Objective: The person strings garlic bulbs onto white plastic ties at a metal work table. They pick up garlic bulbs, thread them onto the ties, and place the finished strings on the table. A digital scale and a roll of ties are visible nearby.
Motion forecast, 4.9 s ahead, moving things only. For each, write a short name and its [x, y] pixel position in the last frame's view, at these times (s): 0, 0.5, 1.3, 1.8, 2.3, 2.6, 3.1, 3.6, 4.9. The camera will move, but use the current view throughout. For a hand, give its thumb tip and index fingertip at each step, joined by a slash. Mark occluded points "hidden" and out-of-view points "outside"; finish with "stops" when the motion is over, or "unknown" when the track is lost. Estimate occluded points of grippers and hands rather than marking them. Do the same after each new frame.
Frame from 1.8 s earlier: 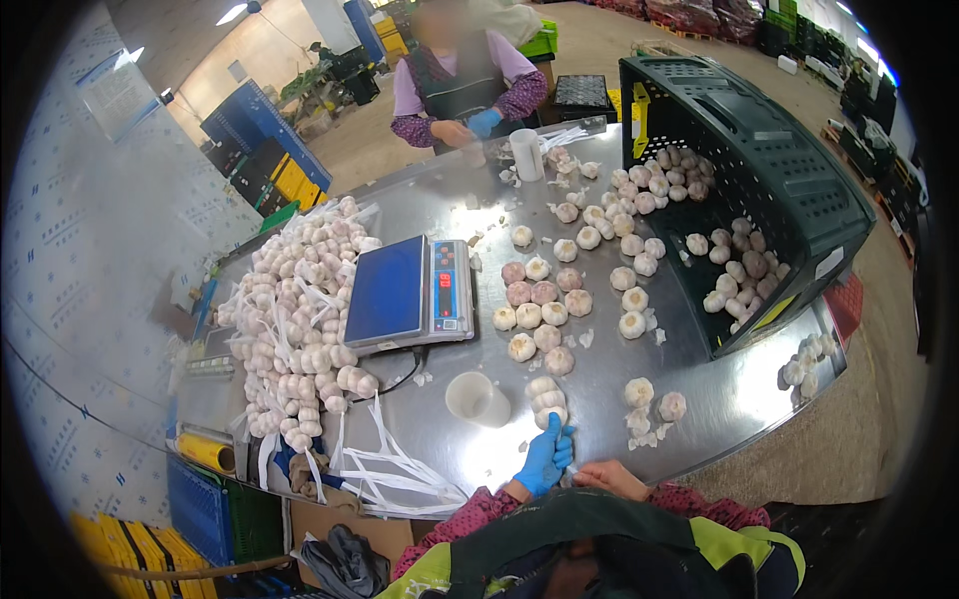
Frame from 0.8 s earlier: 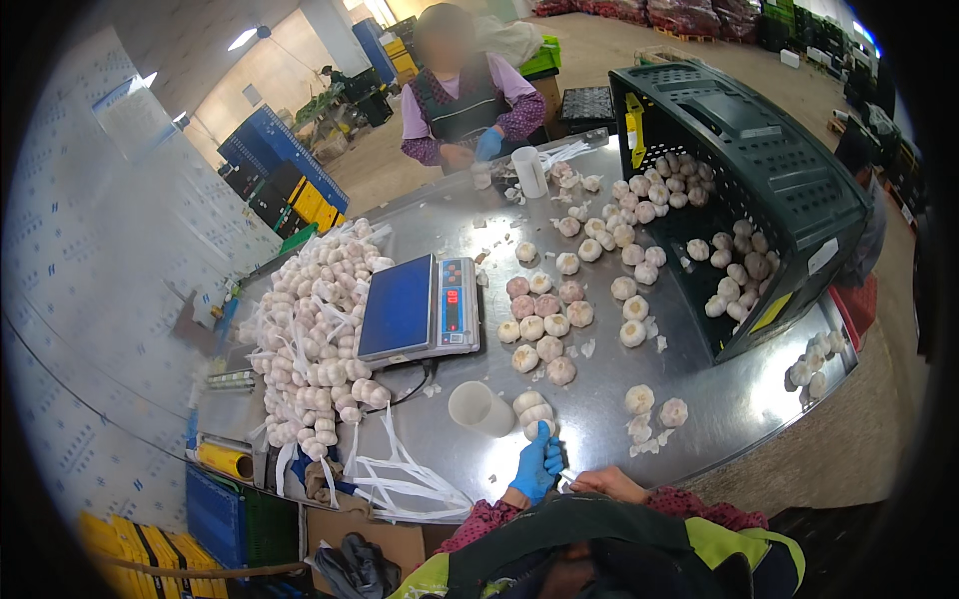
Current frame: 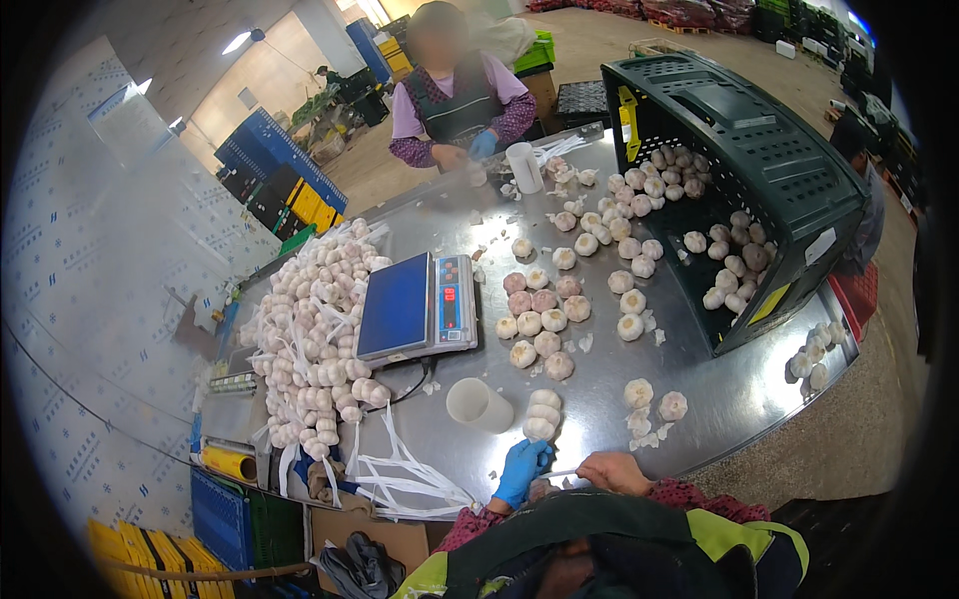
white mesh sleeve of garlic: [542, 415] [547, 428] [564, 470] [537, 436] [537, 475] [544, 457] [561, 437] [580, 430] hidden
left hand: [542, 442]/[547, 452] [542, 452]/[536, 453] [548, 465]/[559, 458] [510, 438]/[509, 443] [519, 446]/[520, 449] [527, 447]/[533, 447] [550, 444]/[545, 441] [581, 440]/[580, 434] [368, 434]/[375, 427]
right hand: [580, 476]/[581, 475] [580, 460]/[586, 459] [543, 440]/[546, 439] [537, 458]/[532, 442] [544, 450]/[538, 443] [550, 447]/[547, 441] [575, 409]/[573, 418] [607, 408]/[604, 417] [541, 516]/[531, 490]

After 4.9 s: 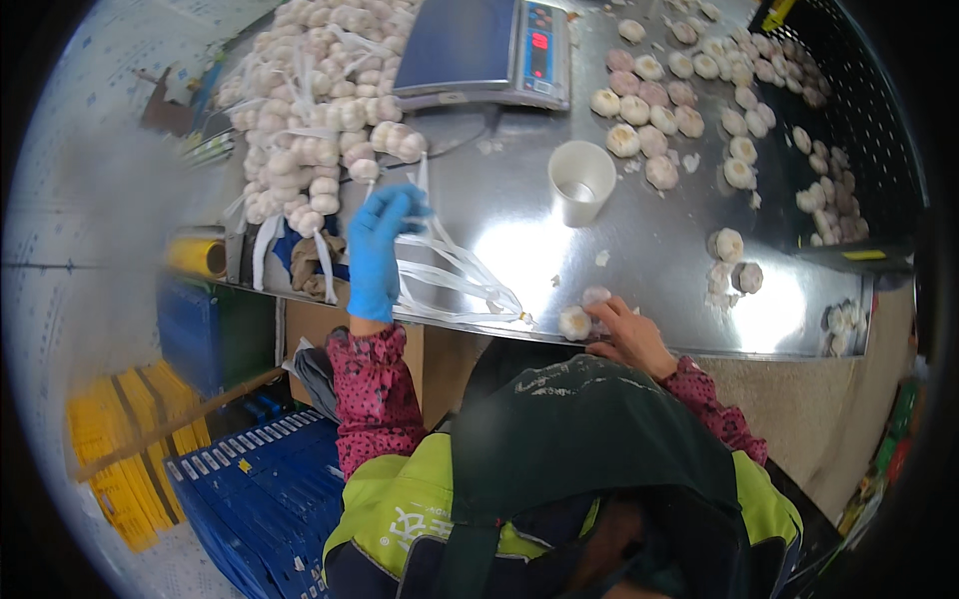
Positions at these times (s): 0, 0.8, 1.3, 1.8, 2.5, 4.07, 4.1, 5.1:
white mesh garlic sleeve: hidden hidden [763, 227] [636, 286] [695, 272] [564, 190] [565, 199] [586, 197]
white plastic tube cup: [580, 181] [580, 181] [580, 181] [580, 181] [580, 181] [560, 195] [561, 203] [579, 206]
left hand: [402, 200]/[411, 190] [558, 298]/[555, 288] [549, 313]/[547, 300] [605, 245]/[625, 247] [677, 301]/[680, 302] [527, 205]/[520, 186] [528, 212]/[520, 190] [575, 275]/[573, 263]
right hand: [595, 350]/[592, 315] [613, 293]/[612, 273] [829, 216]/[822, 205] [681, 332]/[677, 328] [678, 255]/[678, 256] [601, 198]/[602, 189] [603, 209]/[604, 197] [717, 135]/[725, 122]

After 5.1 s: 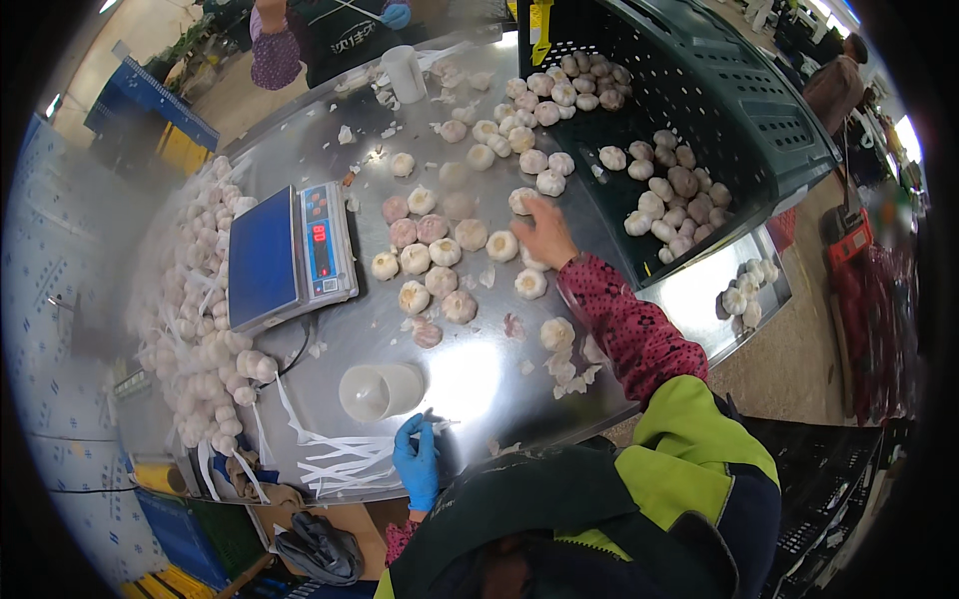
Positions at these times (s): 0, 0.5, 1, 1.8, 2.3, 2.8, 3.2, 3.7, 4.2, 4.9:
white garlic bulb: [533, 256] [533, 256] [533, 256] [534, 252] [482, 366] [359, 405] hidden hidden hidden hidden
white garlic bulb: [530, 283] [530, 283] [530, 283] [530, 283] [533, 357] [474, 341] [436, 361] [381, 388] [381, 388] hidden
pinkish garlic bulb: [598, 346] [598, 346] [598, 346] [598, 346] [598, 346] [598, 346] [598, 346] [601, 345] [451, 359] hidden
pale garlic bulb: [523, 201] [504, 211] stops
pinkish garlic bulb: [550, 183] [542, 165] [543, 221] stops
left hand: [426, 427]/[423, 416] [448, 428]/[449, 418] [469, 413]/[469, 401] [510, 391]/[517, 379] [502, 397]/[463, 346] [403, 404]/[345, 373] [342, 397]/[333, 362] [376, 384]/[350, 351] [363, 398]/[356, 371] [363, 394]/[365, 376]
right hand: [519, 221]/[524, 200] [532, 180]/[547, 163] [515, 172]/[508, 151] [549, 263]/[537, 241] [498, 341]/[498, 360] [464, 361]/[459, 338] [361, 425]/[331, 372] [592, 354]/[603, 322] [467, 342]/[442, 329] [395, 379]/[380, 330]

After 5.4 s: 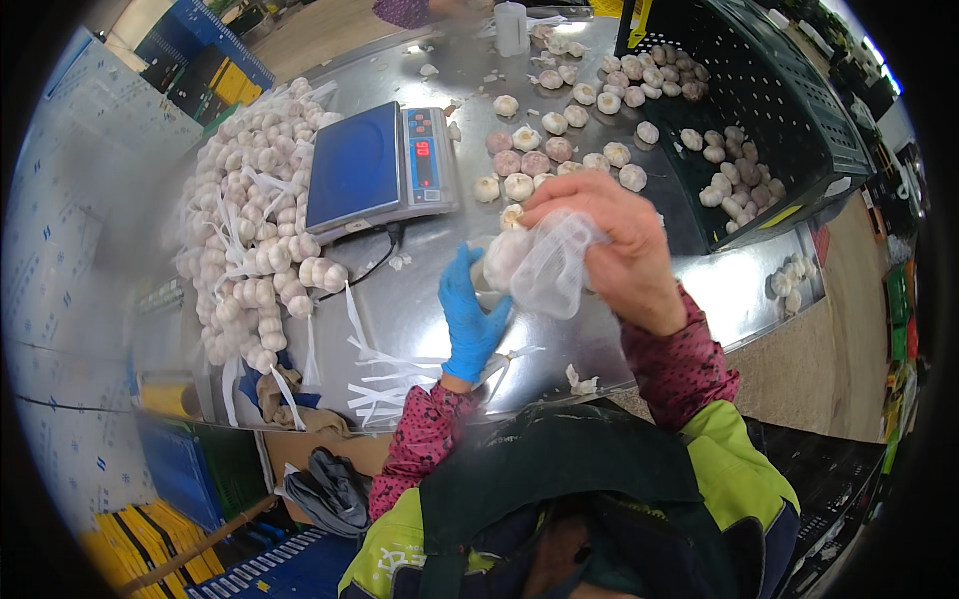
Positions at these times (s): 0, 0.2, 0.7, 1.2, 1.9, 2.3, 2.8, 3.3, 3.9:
white mesh garlic sleeve: [539, 265] [555, 257] [541, 295] [551, 295] [537, 275] [542, 275] [558, 327] [533, 335] [538, 330]
left hand: [509, 298]/[467, 249] [488, 283]/[467, 249] [533, 325]/[551, 329] [540, 334]/[558, 346] [546, 299]/[565, 309] [557, 297]/[569, 316] [535, 327]/[537, 316] [512, 339]/[506, 337] [524, 326]/[520, 321]
right hand: [559, 240]/[534, 223] [570, 232]/[551, 222] [574, 387]/[559, 373] [574, 253]/[530, 270] [547, 359]/[549, 349] [566, 366]/[571, 373] [559, 297]/[571, 294] [542, 316]/[536, 314] [551, 300]/[546, 307]

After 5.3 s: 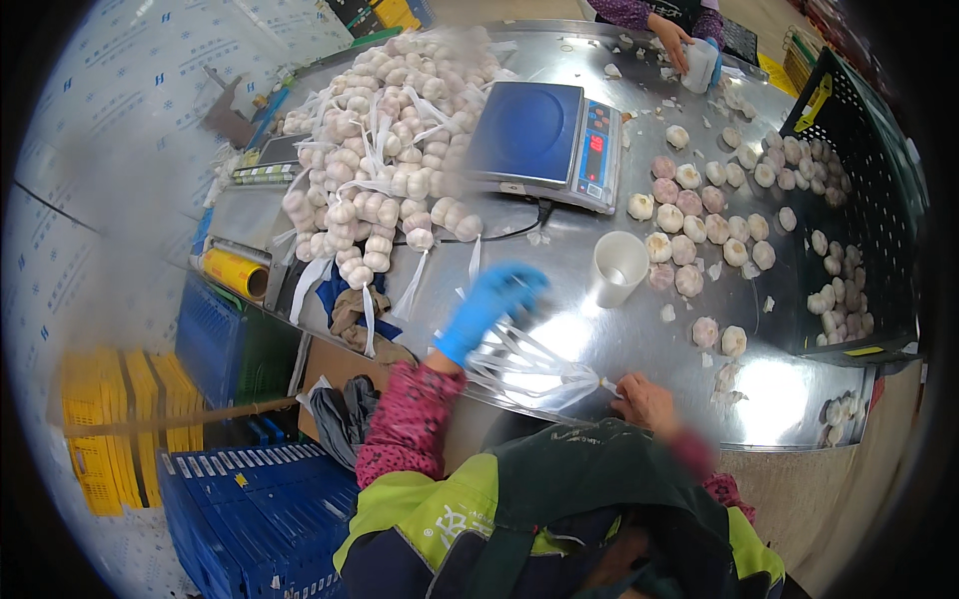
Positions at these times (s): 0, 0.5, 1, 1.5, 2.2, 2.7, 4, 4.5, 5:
white mesh garlic sleeve: hidden [614, 387] [728, 358] [681, 368] [665, 362] [666, 355] [604, 285] stops
white plastic tube cup: [619, 268] [619, 268] [619, 268] [619, 268] [619, 268] [619, 268] [594, 290] [606, 289] [606, 289]
bundle of white mesh ties: [524, 367] [499, 363] [484, 355] stops
pinkish garlic bulb: [763, 255] [763, 255] [763, 255] [763, 255] [763, 255] [763, 255] [763, 255] [763, 255] [751, 234]
left hand: [532, 289]/[541, 280] [599, 384]/[606, 375] [673, 378]/[680, 372] [651, 334]/[659, 325] [604, 321]/[612, 316] [621, 335]/[617, 322] [584, 326]/[565, 289] [618, 367]/[623, 358] [652, 367]/[656, 358]
right hand: [617, 404]/[623, 394] [621, 386]/[626, 383] [687, 404]/[689, 398] [680, 451]/[676, 447] [648, 362]/[652, 361] [660, 325]/[650, 329] [622, 321]/[633, 274] [799, 308]/[799, 300] [742, 238]/[744, 223]

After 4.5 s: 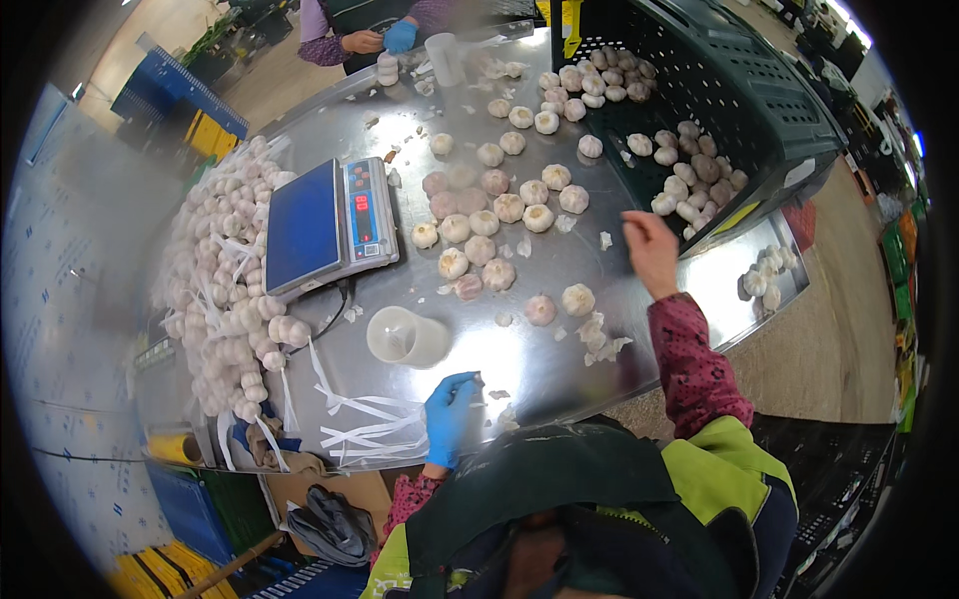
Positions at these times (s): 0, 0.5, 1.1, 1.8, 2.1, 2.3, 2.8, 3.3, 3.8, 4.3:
pinkish garlic bulb: [574, 198] [555, 185] [493, 349] [467, 398] [445, 410] [436, 418] [428, 426] [396, 335] hidden hidden
white garlic bulb: [508, 207] [508, 207] [507, 221] [481, 283] [451, 301] [412, 309] hidden hidden hidden hidden
white garlic bulb: hidden hidden hidden [513, 289] [489, 310] [446, 296] hidden hidden hidden hidden
left hand: [472, 386]/[475, 375] [497, 372]/[501, 360] [496, 359]/[493, 333] [475, 422]/[474, 384] [452, 442]/[455, 394] [443, 451]/[445, 402] [428, 456]/[436, 410] [409, 346]/[368, 311] [378, 343]/[381, 345] [375, 366]/[378, 366]
right hand: [632, 224]/[629, 216] [548, 194]/[543, 179] [516, 246]/[501, 216] [488, 289]/[482, 270] [471, 293]/[446, 281] [424, 322]/[422, 290] [377, 357]/[350, 291] [404, 304]/[403, 236] [408, 330]/[408, 265] [421, 388]/[395, 313]

